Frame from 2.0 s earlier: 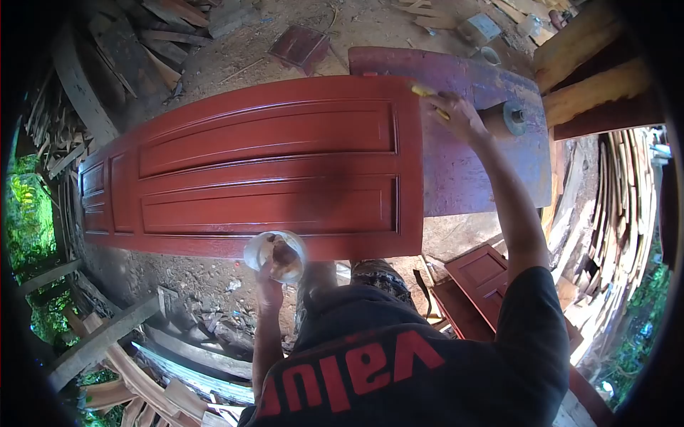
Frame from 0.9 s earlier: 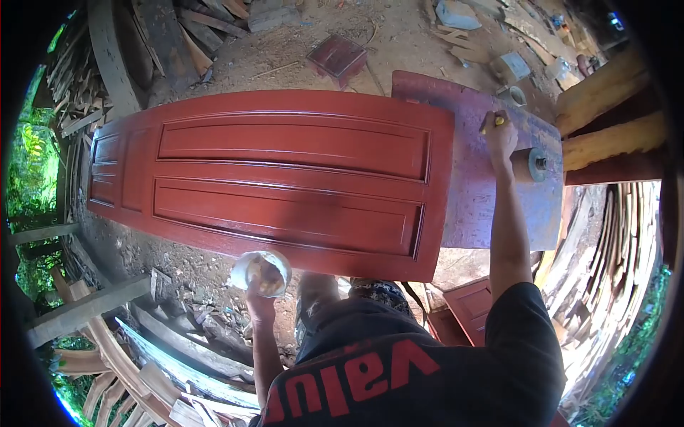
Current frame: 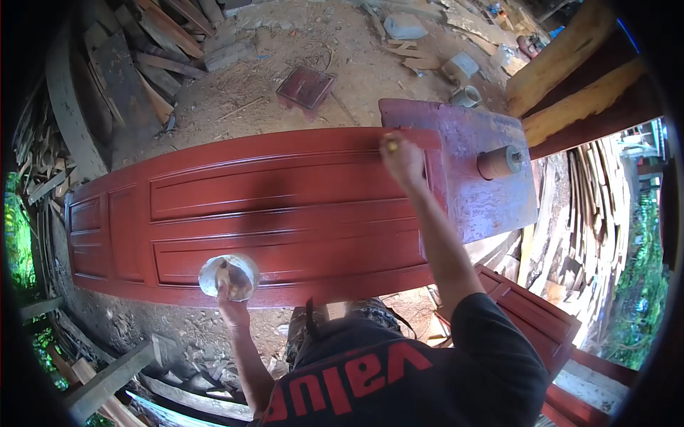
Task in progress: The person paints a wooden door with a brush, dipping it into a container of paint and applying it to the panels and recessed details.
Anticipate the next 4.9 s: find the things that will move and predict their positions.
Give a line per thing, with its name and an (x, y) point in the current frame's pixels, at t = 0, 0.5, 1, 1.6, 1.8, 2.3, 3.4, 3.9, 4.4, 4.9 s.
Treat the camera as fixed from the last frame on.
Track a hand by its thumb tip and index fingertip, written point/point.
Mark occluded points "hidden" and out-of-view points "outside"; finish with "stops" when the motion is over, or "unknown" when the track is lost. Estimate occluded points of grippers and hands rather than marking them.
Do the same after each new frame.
yellow-handled paintbrush: (391, 144) (449, 166) (302, 196) (317, 220) (355, 226) (336, 251) (472, 274) (426, 293) (289, 300) (408, 294)
white plastic paint container: (229, 278) (219, 275) (223, 259) (231, 266) (235, 271) (254, 280) (277, 298) (272, 300) (220, 321) (190, 324)
left hand: (221, 284)/(224, 273) (210, 282)/(215, 269) (215, 266)/(219, 251) (222, 273)/(224, 256) (226, 278)/(228, 262) (246, 288)/(245, 271) (272, 307)/(269, 289) (265, 308)/(263, 290) (212, 329)/(213, 314) (181, 332)/(186, 316)
right hand: (383, 141)/(389, 140) (454, 158)/(455, 160) (305, 189)/(307, 189) (317, 224)/(320, 218) (362, 224)/(362, 222) (335, 255)/(338, 251) (468, 271)/(470, 272) (428, 293)/(429, 291) (286, 307)/(291, 304) (403, 287)/(405, 288)

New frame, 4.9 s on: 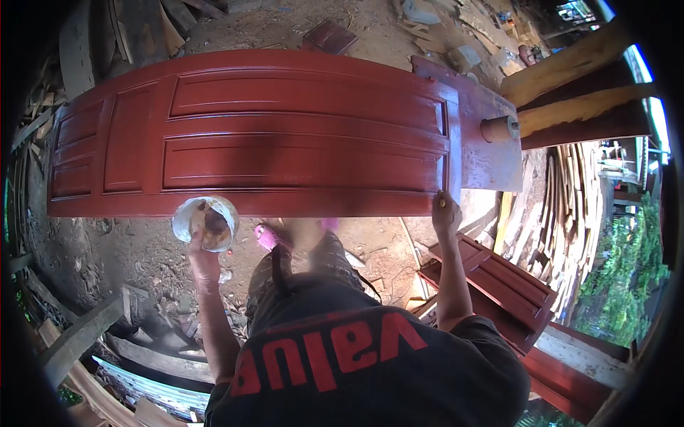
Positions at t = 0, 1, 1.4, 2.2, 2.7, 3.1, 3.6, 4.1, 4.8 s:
yellow-handled paintbrush: (441, 202) (266, 202) (407, 191) (408, 158) (256, 135) (418, 126) (266, 100) (436, 112) (420, 82)
white plastic paint container: (205, 223) (175, 237) (170, 238) (175, 217) (174, 205) (174, 213) (189, 172) (199, 157) (170, 146)
left hand: (195, 230)/(198, 217) (165, 244)/(171, 230) (161, 246)/(167, 233) (164, 224)/(170, 212) (162, 211)/(168, 200) (163, 220)/(168, 208) (180, 175)/(182, 167) (189, 157)/(192, 151) (157, 144)/(168, 143)
right hand: (437, 195)/(438, 197) (263, 203)/(266, 198) (417, 181)/(414, 186) (427, 148)/(424, 151) (252, 137)/(256, 137) (429, 114)/(428, 118) (267, 92)/(271, 95) (431, 103)/(433, 111) (411, 74)/(415, 82)

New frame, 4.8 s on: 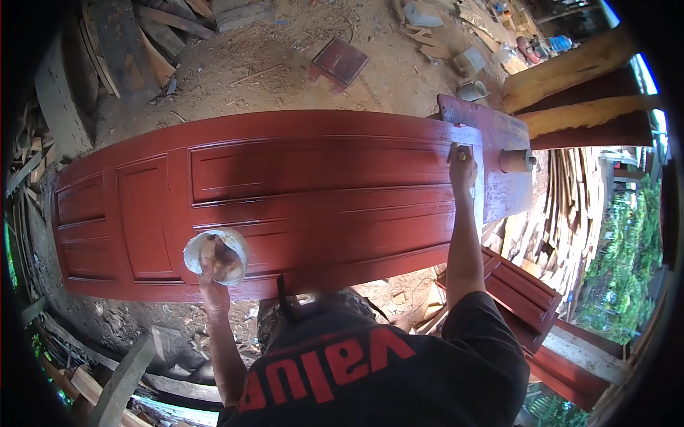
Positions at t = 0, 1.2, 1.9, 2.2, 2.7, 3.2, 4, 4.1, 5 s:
yellow-handled paintbrush: (461, 154) (253, 127) (181, 138) (320, 120) (173, 160) (337, 187) (201, 209) (169, 209) (283, 209)
white plastic paint container: (216, 256) (199, 253) (182, 258) (176, 262) (169, 269) (185, 302) (141, 319) (129, 310) (129, 308)
left hand: (204, 262)/(208, 247) (189, 260)/(193, 244) (171, 265)/(173, 248) (164, 268)/(172, 252) (157, 277)/(166, 259) (175, 308)/(176, 287) (133, 327)/(137, 307) (121, 318)/(126, 299) (119, 317)/(127, 295)
right hand: (453, 145)/(455, 151) (249, 122)/(260, 123) (183, 122)/(190, 125) (317, 105)/(326, 112) (166, 152)/(173, 151) (328, 181)/(339, 185) (193, 204)/(207, 204) (161, 199)/(175, 201) (280, 196)/(285, 196)

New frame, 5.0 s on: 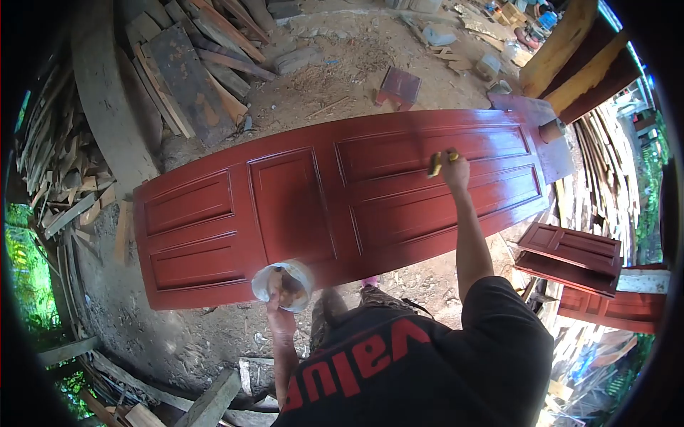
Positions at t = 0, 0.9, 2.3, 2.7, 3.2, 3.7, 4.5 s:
yellow-handled paintbrush: (441, 161) (477, 180) (505, 205) (418, 242) (436, 215) (374, 213) (498, 245)
white plastic paint container: (283, 285) (337, 290) (358, 298) (368, 284) (353, 294) (323, 300) (300, 269)
left hand: (274, 293)/(276, 276) (332, 297)/(326, 281) (357, 301)/(347, 286) (367, 288)/(359, 274) (349, 298)/(342, 285) (317, 304)/(313, 291) (290, 271)/(292, 257)
right hand: (440, 151)/(440, 154) (471, 179)/(475, 179) (503, 199)/(503, 202) (412, 247)/(416, 245) (434, 210)/(437, 209) (372, 233)/(374, 226) (494, 236)/(494, 243)

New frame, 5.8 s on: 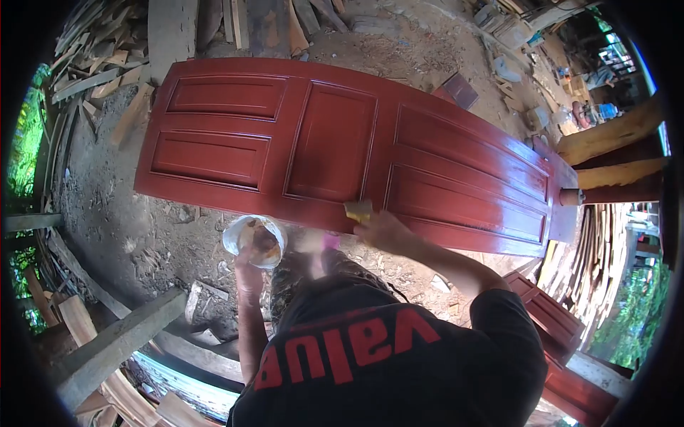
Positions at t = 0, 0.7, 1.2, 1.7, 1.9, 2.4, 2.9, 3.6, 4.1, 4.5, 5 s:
yellow-handled paintbrush: (360, 213) (286, 203) (301, 185) (268, 194) (365, 206) (382, 201) (219, 210) (184, 189) (151, 171) (245, 174) (172, 153)
white plastic paint container: (254, 241) (192, 219) (172, 219) (177, 216) (179, 214) (188, 187) (165, 176) (129, 176) (116, 183) (108, 177) (114, 152)
left hand: (246, 246)/(249, 231) (180, 223)/(188, 210) (160, 223)/(171, 209) (164, 220)/(177, 208) (168, 217)/(179, 206) (176, 187)/(189, 178) (153, 175)/(166, 166) (119, 175)/(131, 167) (107, 184)/(118, 178) (100, 178)/(111, 174) (105, 151)/(116, 147)
right hand: (360, 239)/(364, 233) (286, 204)/(288, 199) (307, 185)/(309, 184) (279, 191)/(282, 190) (353, 197)/(359, 201) (377, 197)/(380, 197) (223, 215)/(225, 210) (181, 186)/(187, 186) (150, 173)/(154, 171) (240, 167)/(247, 169) (173, 152)/(176, 151)

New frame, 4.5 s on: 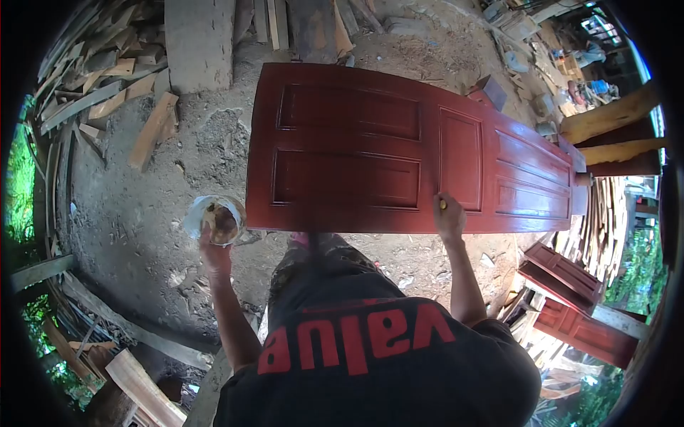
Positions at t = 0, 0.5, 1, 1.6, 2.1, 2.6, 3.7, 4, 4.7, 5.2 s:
yellow-handled paintbrush: (441, 203) (368, 186) (231, 212) (344, 228) (349, 178) (243, 123) (238, 158) (328, 150) (386, 109) (275, 88)
white plastic paint container: (214, 220) (216, 183) (180, 190) (173, 201) (194, 188) (185, 151) (167, 106) (178, 82) (269, 41) (285, 16)
left hand: (205, 224)/(210, 214) (201, 184)/(211, 175) (166, 190)/(177, 182) (161, 200)/(172, 191) (182, 186)/(194, 178) (175, 146)/(186, 144) (158, 102)/(168, 100) (172, 78)/(181, 82) (265, 30)/(274, 39) (284, 7)/(290, 16)
right hand: (435, 197)/(439, 197) (372, 185)/(371, 183) (224, 222)/(230, 218) (326, 233)/(332, 231) (332, 187)/(337, 185) (234, 141)/(236, 130) (239, 158)/(242, 158) (328, 147)/(336, 151) (374, 111)/(381, 113) (255, 86)/(260, 87)

